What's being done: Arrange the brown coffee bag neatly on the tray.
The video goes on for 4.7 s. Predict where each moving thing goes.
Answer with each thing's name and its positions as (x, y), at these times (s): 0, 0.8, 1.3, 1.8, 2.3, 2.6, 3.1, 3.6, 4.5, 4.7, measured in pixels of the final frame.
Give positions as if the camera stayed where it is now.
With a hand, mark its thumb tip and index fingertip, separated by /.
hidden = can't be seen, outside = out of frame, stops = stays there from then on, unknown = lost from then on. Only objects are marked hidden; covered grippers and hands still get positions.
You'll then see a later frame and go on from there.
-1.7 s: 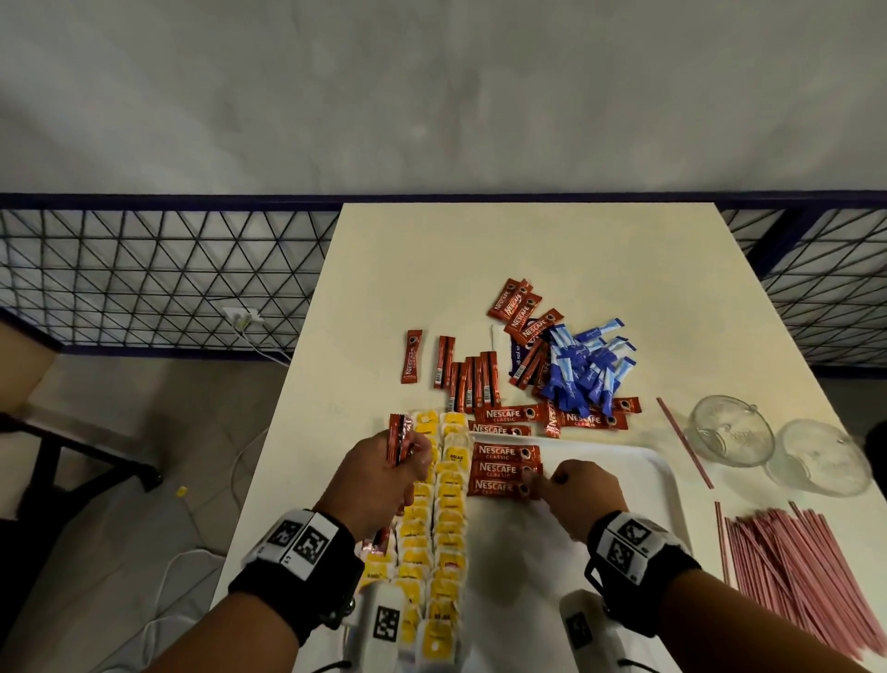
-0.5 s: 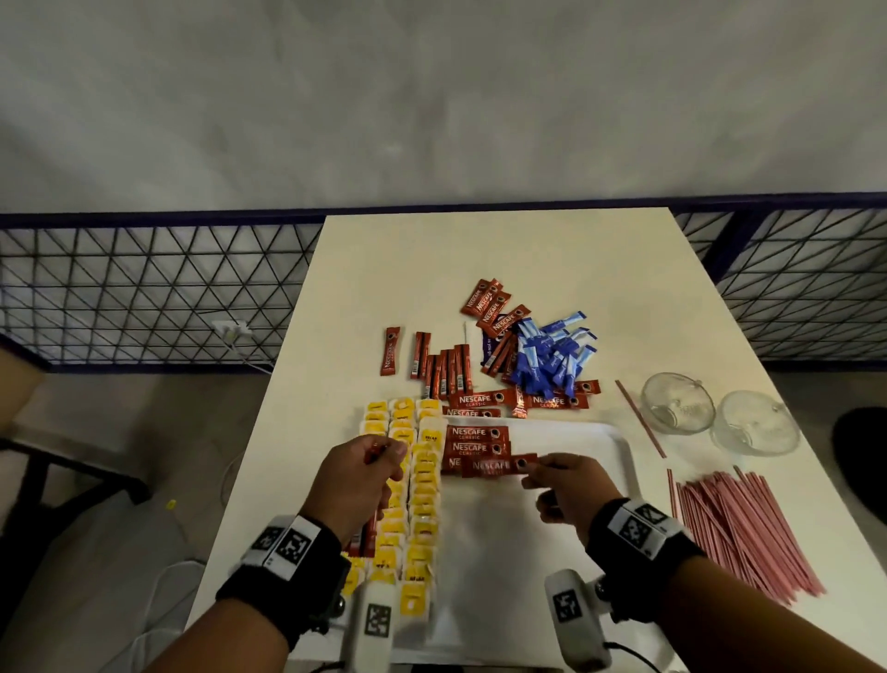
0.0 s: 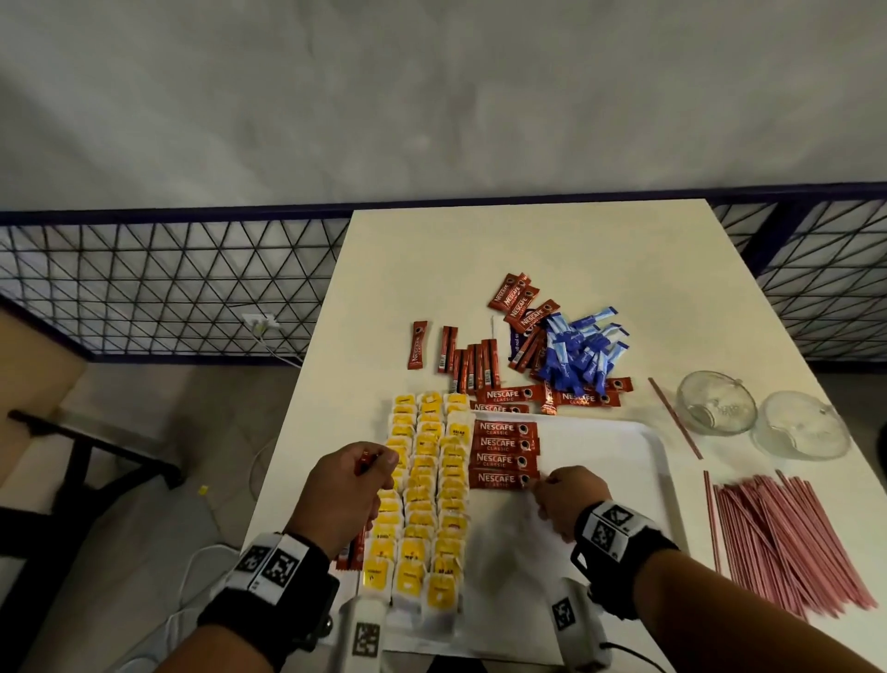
brown Nescafe sachet: hidden (466, 466) (505, 449) (515, 484) (501, 493) stops
brown Nescafe sachet: hidden hidden hidden hidden hidden hidden (460, 478) (511, 434) (507, 515) (505, 511)
small bunch of brown coffee sachets: (355, 541) (449, 493) (436, 472) (423, 455) (399, 462) (401, 459) (443, 505) hidden hidden hidden
left hand: (391, 451)/(395, 458) (455, 389)/(492, 412) (509, 453)/(501, 435) (451, 447)/(452, 446) (426, 452)/(425, 450) (431, 449)/(431, 452) (457, 402)/(494, 427) (476, 439)/(487, 425) (414, 476)/(412, 481) (415, 472)/(413, 476)
right hand: (531, 480)/(539, 503) (463, 438)/(479, 440) (516, 419)/(515, 433) (557, 482)/(553, 484) (528, 492)/(542, 512) (528, 488)/(544, 507) (464, 453)/(472, 457) (536, 416)/(529, 427) (533, 509)/(544, 522) (529, 505)/(545, 522)

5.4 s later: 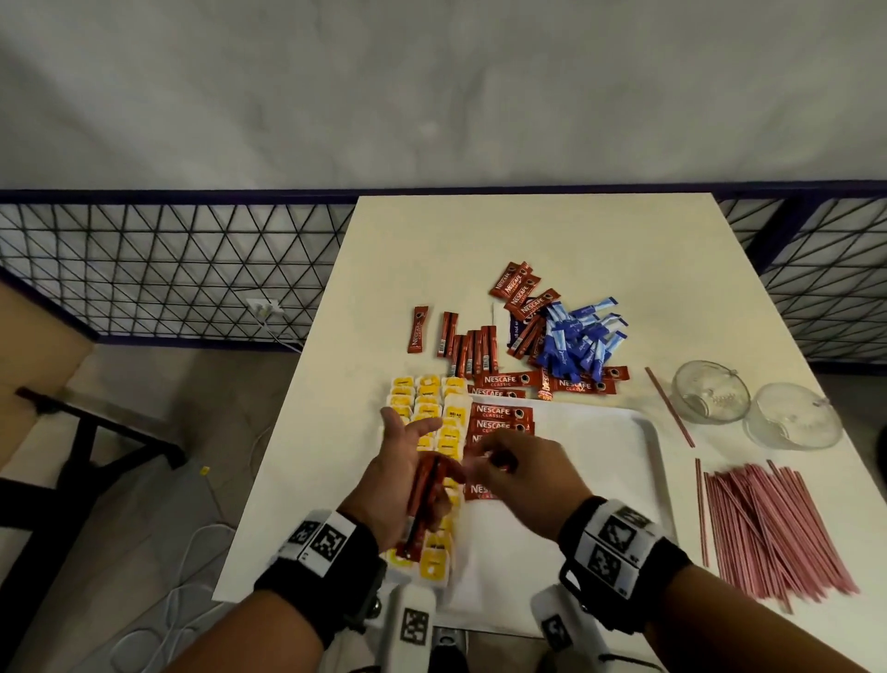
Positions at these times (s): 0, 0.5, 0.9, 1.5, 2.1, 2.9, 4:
brown Nescafe sachet: (431, 500) (498, 457) (512, 488) (496, 511) stops
brown Nescafe sachet: hidden hidden hidden hidden hidden (509, 477) (490, 534)
small bunch of brown coffee sachets: (416, 511) (424, 538) hidden hidden hidden hidden hidden
left hand: (392, 405)/(451, 416) (476, 458)/(481, 468) (444, 461)/(452, 454) (425, 465)/(425, 457) (430, 472)/(431, 465) (482, 485)/(492, 484) (387, 497)/(374, 487)
right hand: (464, 460)/(475, 458) (515, 437)/(508, 448) (551, 482)/(551, 485) (521, 503)/(537, 531) (524, 497)/(536, 534) (538, 466)/(534, 472) (501, 544)/(487, 532)

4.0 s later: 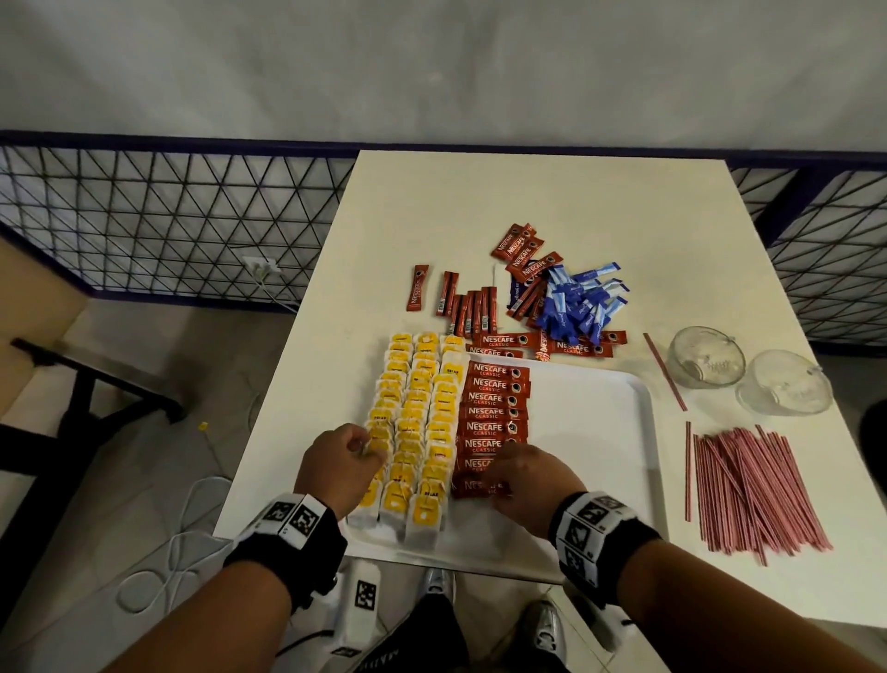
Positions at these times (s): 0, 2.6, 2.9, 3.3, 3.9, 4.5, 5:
brown Nescafe sachet: hidden hidden (541, 352) (514, 364) (504, 408) (484, 509) (475, 504)
bunch of brown coffee sachets: (468, 308) hidden (499, 370) (447, 353) (444, 382) (410, 415) (401, 418)

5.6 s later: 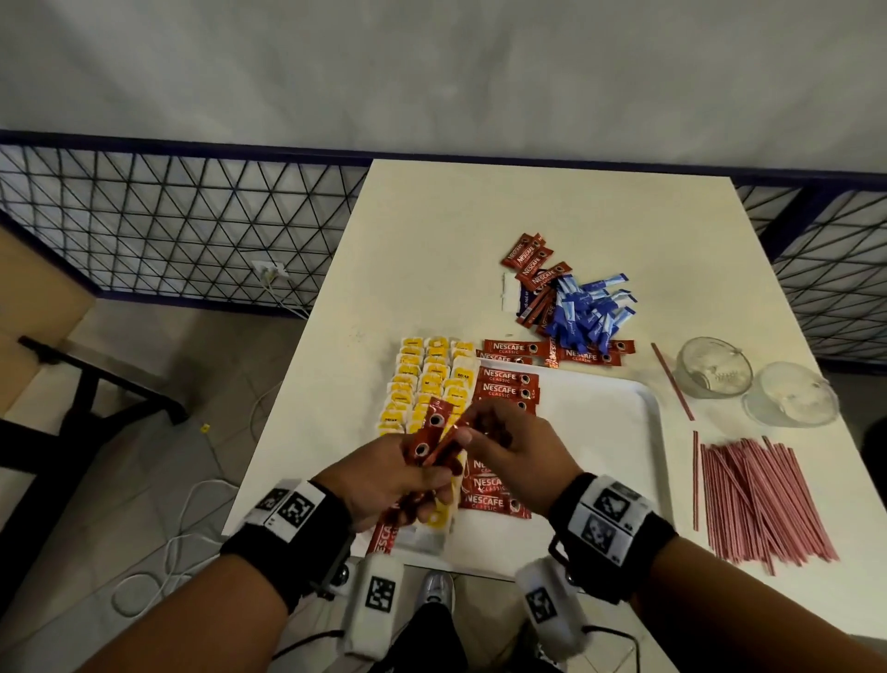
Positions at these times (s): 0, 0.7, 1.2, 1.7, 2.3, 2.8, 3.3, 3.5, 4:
brown Nescafe sachet: (443, 448) (495, 462) (495, 530) (492, 526) (485, 525) (485, 519) (483, 521) (493, 524) (493, 524)
brown Nescafe sachet: hidden hidden hidden hidden hidden hidden hidden (439, 460) (487, 471)
bunch of brown coffee sachets: (421, 444) (438, 427) (425, 441) (463, 480) (437, 470) (441, 467) (439, 468) (425, 474) (421, 482)
left hand: (452, 473)/(456, 473) (464, 447)/(466, 451) (440, 449)/(437, 462) (475, 486)/(469, 488) (451, 475)/(446, 476) (453, 473)/(450, 474) (451, 477)/(449, 479) (449, 481)/(444, 490) (458, 471)/(459, 477)
right hand: (456, 430)/(461, 428) (529, 448)/(527, 444) (533, 524)/(541, 540) (512, 499)/(499, 486) (497, 517)/(489, 508) (498, 512)/(490, 505) (500, 516)/(492, 512) (480, 493)/(471, 478) (511, 455)/(510, 475)

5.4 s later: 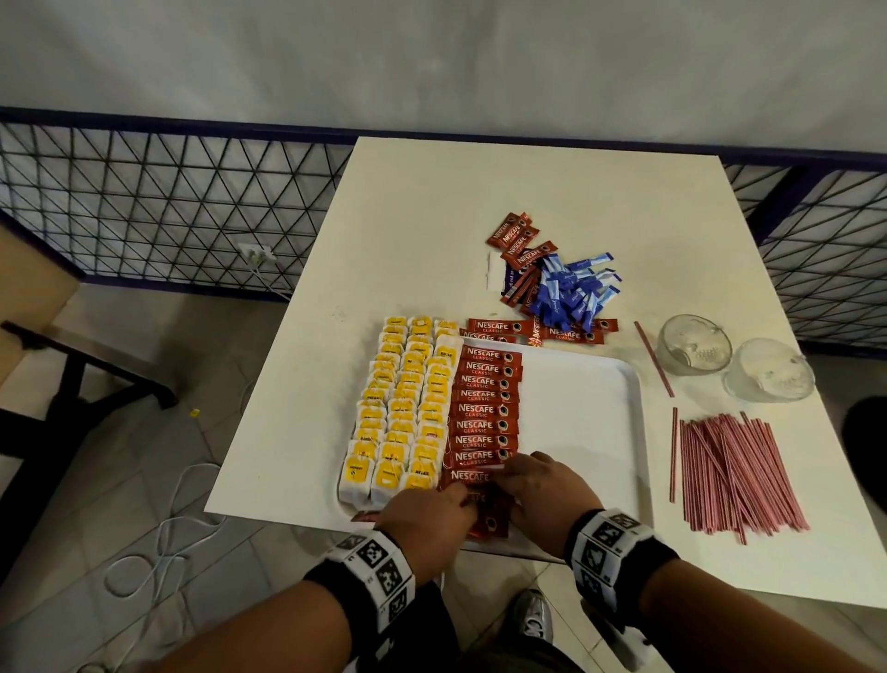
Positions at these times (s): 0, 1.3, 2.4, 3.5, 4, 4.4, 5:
brown Nescafe sachet: hidden (462, 458) (471, 522) (472, 529) stops
bunch of brown coffee sachets: (369, 518) (399, 514) hidden hidden (349, 531) (351, 527) hidden
left hand: (458, 519)/(464, 508) (484, 479)/(474, 482) (450, 514)/(447, 524) (446, 520)/(453, 509) (464, 518)/(457, 504) (470, 516)/(464, 501) (418, 344)/(424, 344)
right hand: (504, 494)/(482, 479) (472, 445)/(463, 442) (497, 522)/(496, 519) (499, 526)/(519, 537) (489, 515)/(483, 511) (496, 505)/(487, 485) (464, 408)/(451, 402)

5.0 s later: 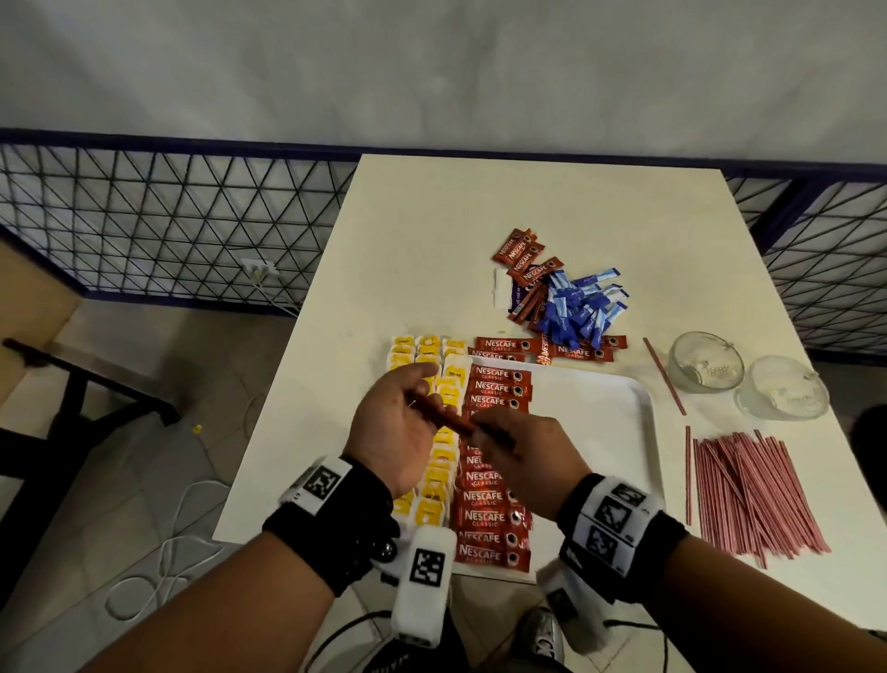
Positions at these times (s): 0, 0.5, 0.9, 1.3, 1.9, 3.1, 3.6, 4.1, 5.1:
brown Nescafe sachet: (450, 419) (445, 378) (464, 366) (505, 365) (499, 342) (500, 367) stops
left hand: (429, 369)/(434, 368) (413, 387)/(419, 378) (437, 376)/(439, 351) (506, 388)/(504, 388) (481, 331)/(484, 338) (422, 306)/(408, 304) unknown
right hand: (476, 432)/(463, 426) (479, 378)/(471, 380) (493, 361)/(496, 350) (516, 336)/(507, 337) (526, 344)/(522, 348) (548, 339)/(565, 373) unknown

